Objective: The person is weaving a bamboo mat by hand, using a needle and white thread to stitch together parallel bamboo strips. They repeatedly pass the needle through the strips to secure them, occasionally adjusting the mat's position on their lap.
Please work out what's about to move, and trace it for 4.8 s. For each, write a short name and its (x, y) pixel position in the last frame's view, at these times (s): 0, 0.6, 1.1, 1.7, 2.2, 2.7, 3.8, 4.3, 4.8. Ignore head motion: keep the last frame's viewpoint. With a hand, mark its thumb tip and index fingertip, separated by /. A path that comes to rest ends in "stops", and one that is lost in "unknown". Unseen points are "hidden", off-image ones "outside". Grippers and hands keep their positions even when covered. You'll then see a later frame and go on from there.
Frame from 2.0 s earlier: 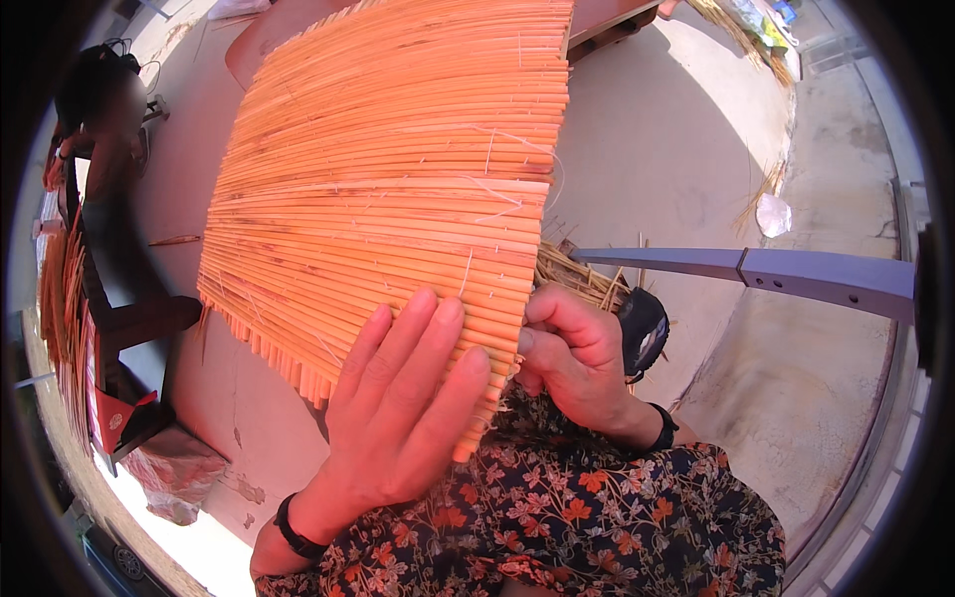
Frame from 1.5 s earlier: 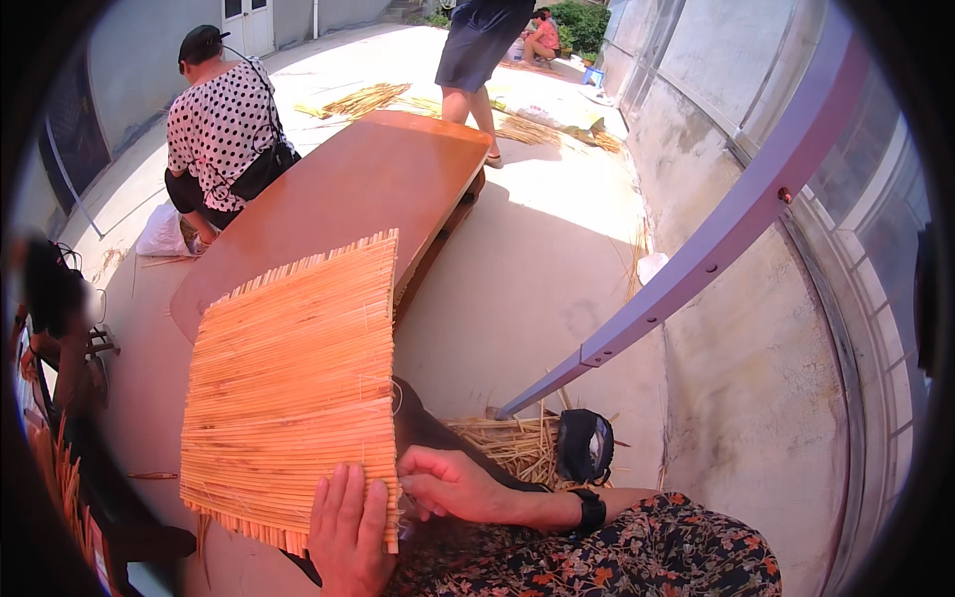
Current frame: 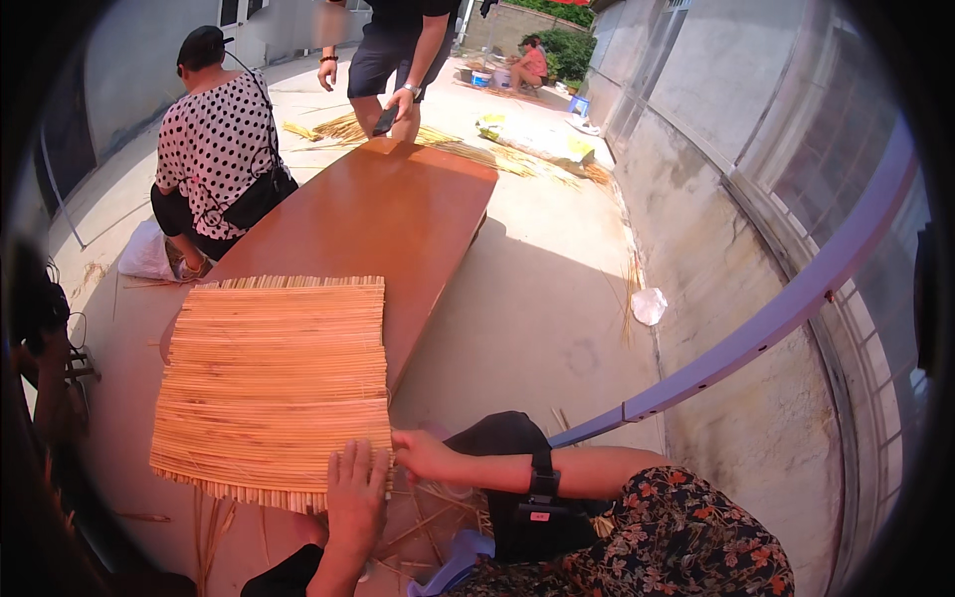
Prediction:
bamboo strip mat: (275, 388) (305, 404) (275, 416) (275, 416) (275, 416) (275, 416) (275, 416) (294, 409) (277, 415)
left hand: (380, 486)/(380, 452) (535, 570)/(530, 533) unknown
right hand: (394, 458)/(381, 450) (530, 491)/(520, 472) (554, 472)/(554, 462) (439, 472)/(444, 469) (451, 463)/(455, 461) (424, 434)/(429, 431) (443, 448)/(442, 443) (434, 454)/(434, 450) (411, 471)/(412, 466)

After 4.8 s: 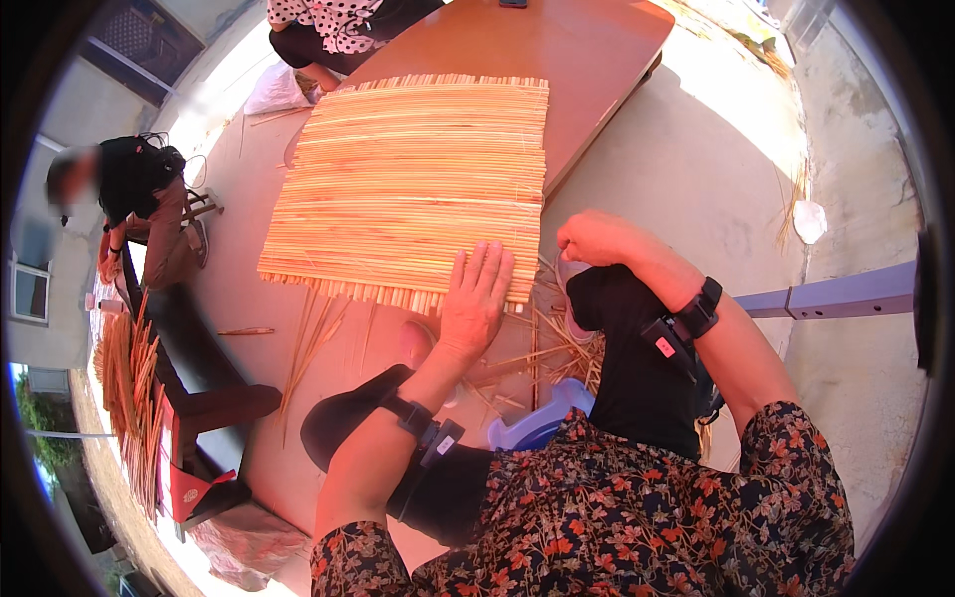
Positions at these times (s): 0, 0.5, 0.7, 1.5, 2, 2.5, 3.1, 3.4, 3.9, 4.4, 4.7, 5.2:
bamboo strip mat: (415, 182) (382, 188) (393, 197) (437, 177) (488, 215) (525, 315) (532, 321) (315, 295) (307, 408) (288, 426) (287, 429) (293, 421)
needle with white thread: hidden hidden hidden hidden hidden hidden (708, 556) outside hidden hidden hidden hidden
left hand: (500, 290)/(507, 252) (473, 343)/(479, 296) (493, 344)/(496, 296) (523, 313)/(546, 271) (641, 507)/(693, 477) (641, 565)/(663, 559) (669, 581)/(675, 584) unknown
right hand: (567, 257)/(569, 253) (564, 294)/(563, 286) (582, 296)/(581, 289) (617, 255)/(615, 251) (749, 436)/(695, 448) (697, 542)/(681, 548) (712, 572)/(700, 577) outside unknown

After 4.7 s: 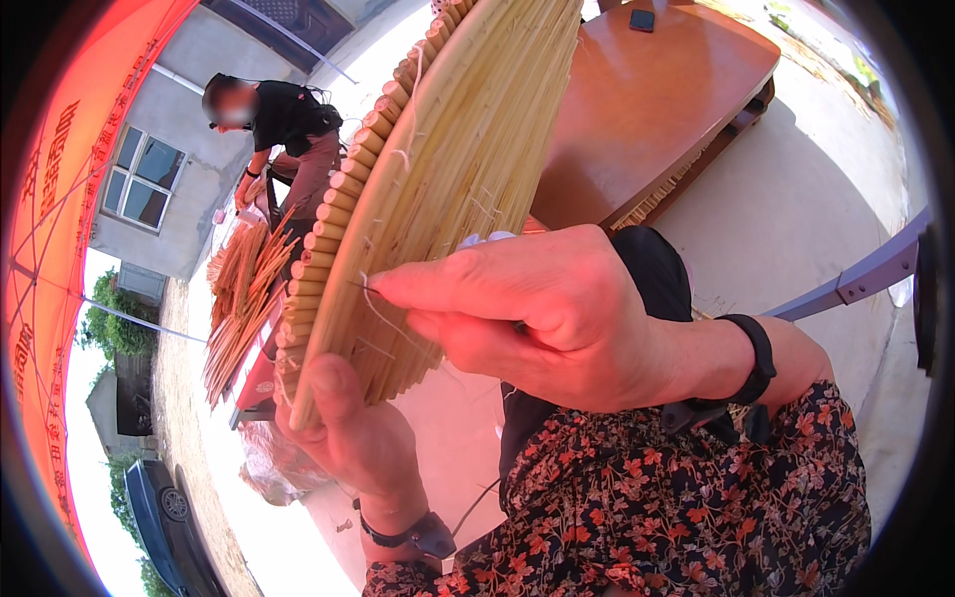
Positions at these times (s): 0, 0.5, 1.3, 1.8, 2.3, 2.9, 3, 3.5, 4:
bamboo strip mat: (440, 187) (448, 181) (495, 174) (681, 246) (667, 254) (660, 258) (660, 258) (652, 248) (664, 212)
needle with white thread: (370, 288) (379, 283) (449, 302) hidden hidden hidden hidden hidden hidden
left hand: (305, 365)/(305, 286) (312, 359)/(315, 278) (389, 391)/(361, 311) (679, 401)/(664, 347) (663, 385)/(655, 342) (654, 380)/(649, 341) (653, 378)/(649, 340) (649, 374)/(642, 335) (660, 403)/(648, 354)
right hand: (429, 323)/(390, 287) (444, 323)/(398, 282) (523, 346)/(471, 319) (712, 369)/(697, 358) (696, 358)/(681, 354) (685, 355)/(677, 359) (684, 355)/(678, 359) (680, 348)/(670, 344) (687, 378)/(677, 370)

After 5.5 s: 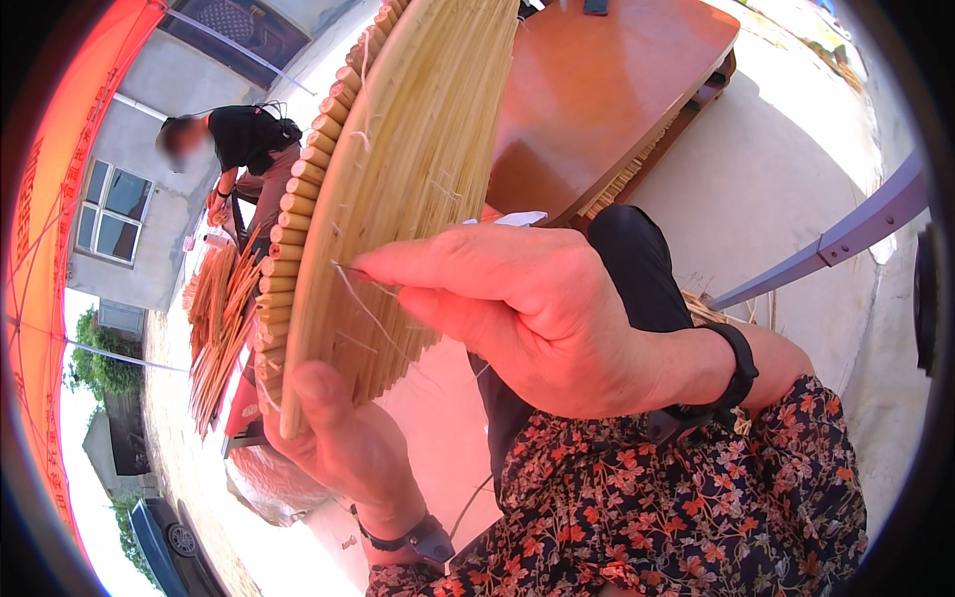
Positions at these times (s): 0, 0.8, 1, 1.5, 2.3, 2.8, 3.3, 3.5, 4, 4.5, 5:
bamboo strip mat: (395, 179) (409, 193) (404, 193) (379, 169) (375, 177) (400, 168) (406, 164) (408, 163) (414, 159) (544, 216) (569, 233)
needle with white thread: (349, 269) (379, 272) (384, 264) (357, 346) (421, 262) (342, 252) (336, 262) (335, 262) (357, 246) (570, 340) hidden
left hand: (291, 370)/(285, 301) (317, 375)/(303, 301) (312, 373)/(299, 304) (275, 358)/(279, 301) (262, 358)/(263, 313) (292, 366)/(282, 281) unknown
right hand: (423, 305)/(388, 267) (435, 307)/(408, 274) (442, 299)/(414, 266) (422, 348)/(373, 321) (490, 278)/(447, 243) (420, 288)/(371, 247) (412, 298)/(359, 254) (413, 296)/(359, 258) (433, 287)/(390, 242) (603, 352)/(569, 342) (612, 334)/(600, 339)

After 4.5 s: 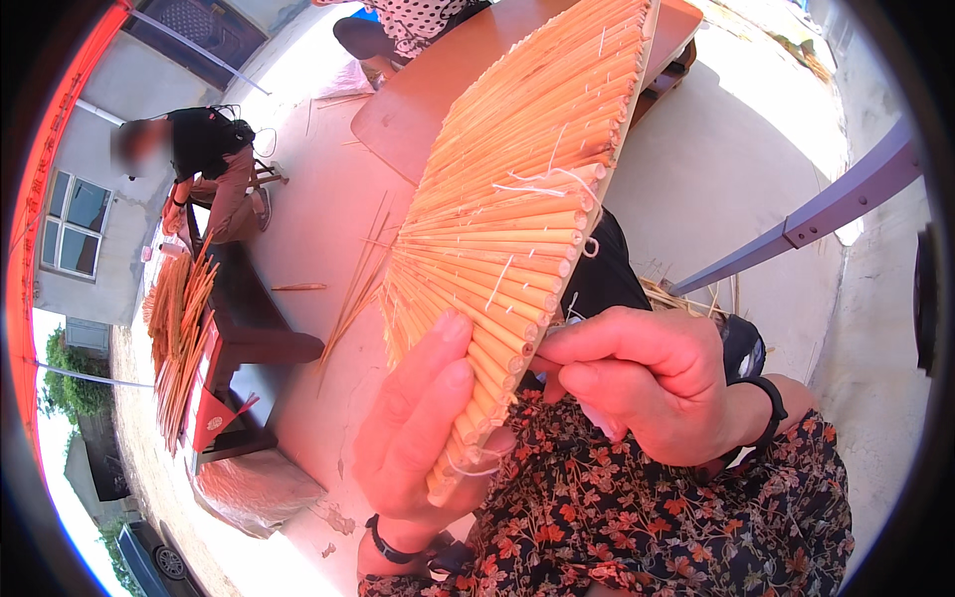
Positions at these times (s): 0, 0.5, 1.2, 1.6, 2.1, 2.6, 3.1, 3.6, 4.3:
bamboo strip mat: (500, 209) (529, 226) (524, 237) (523, 242) (528, 249) (532, 262) (505, 132) (349, 166) (353, 133)
needle with white thread: (534, 355) hidden hidden hidden hidden hidden hidden (428, 398) (280, 254)
left hand: (513, 420)/(459, 356) (544, 378)/(526, 332) (537, 384)/(519, 343) (540, 382)/(523, 344) (548, 391)/(531, 352) (544, 404)/(529, 364) (430, 472)/(359, 347) (221, 452)/(209, 325) (195, 372)/(206, 296)
right hand: (575, 367)/(534, 357) (580, 336)/(566, 342) (570, 343)/(560, 347) (566, 350)/(561, 354) (574, 349)/(567, 356) (578, 364)/(565, 366) (599, 406)/(593, 417) (484, 434)/(473, 440) (379, 307)/(334, 267)

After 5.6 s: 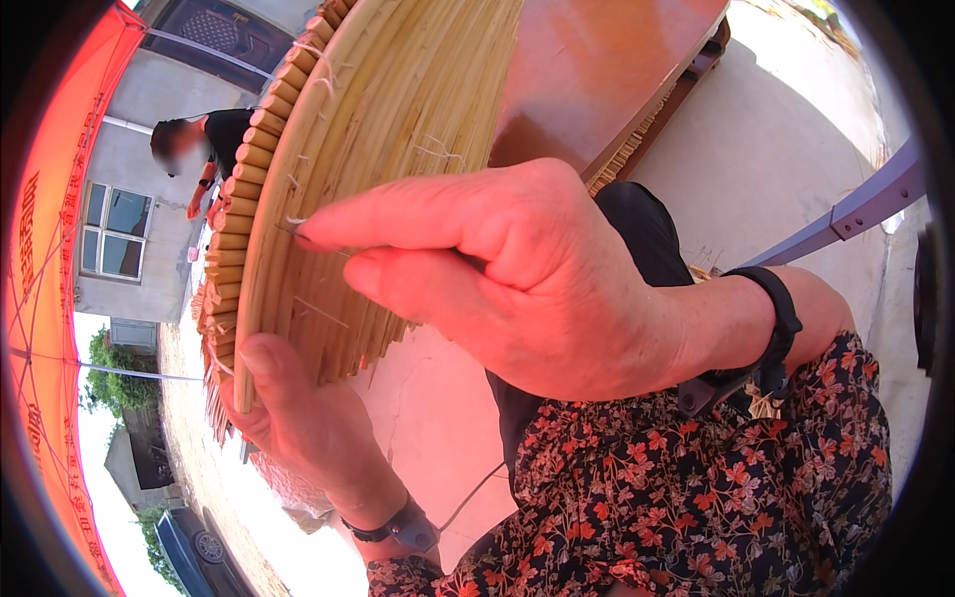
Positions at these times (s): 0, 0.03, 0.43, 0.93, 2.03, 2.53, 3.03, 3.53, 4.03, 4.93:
bamboo strip mat: (366, 142) (365, 142) (356, 143) (357, 139) (579, 201) (605, 225) (602, 238) (594, 251) (483, 220) (387, 169)
needle with white thread: (301, 236) (301, 236) (314, 247) (287, 231) (597, 329) hidden hidden hidden (614, 354) (351, 241)
left hand: (240, 342)/(249, 296) (240, 342)/(249, 294) (231, 334)/(245, 291) (230, 341)/(246, 294) (571, 397)/(517, 326) (618, 379)/(598, 333) (610, 390)/(596, 350) (601, 403)/(584, 361) (436, 380)/(349, 315) (298, 349)/(271, 286)
right hand: (380, 267)/(345, 260) (380, 266)/(346, 259) (390, 271)/(356, 264) (368, 260)/(330, 255) (631, 342)/(591, 333) (661, 341)/(637, 338) (643, 350)/(629, 351) (635, 360)/(619, 368) (630, 368)/(604, 361) (430, 261)/(379, 229)

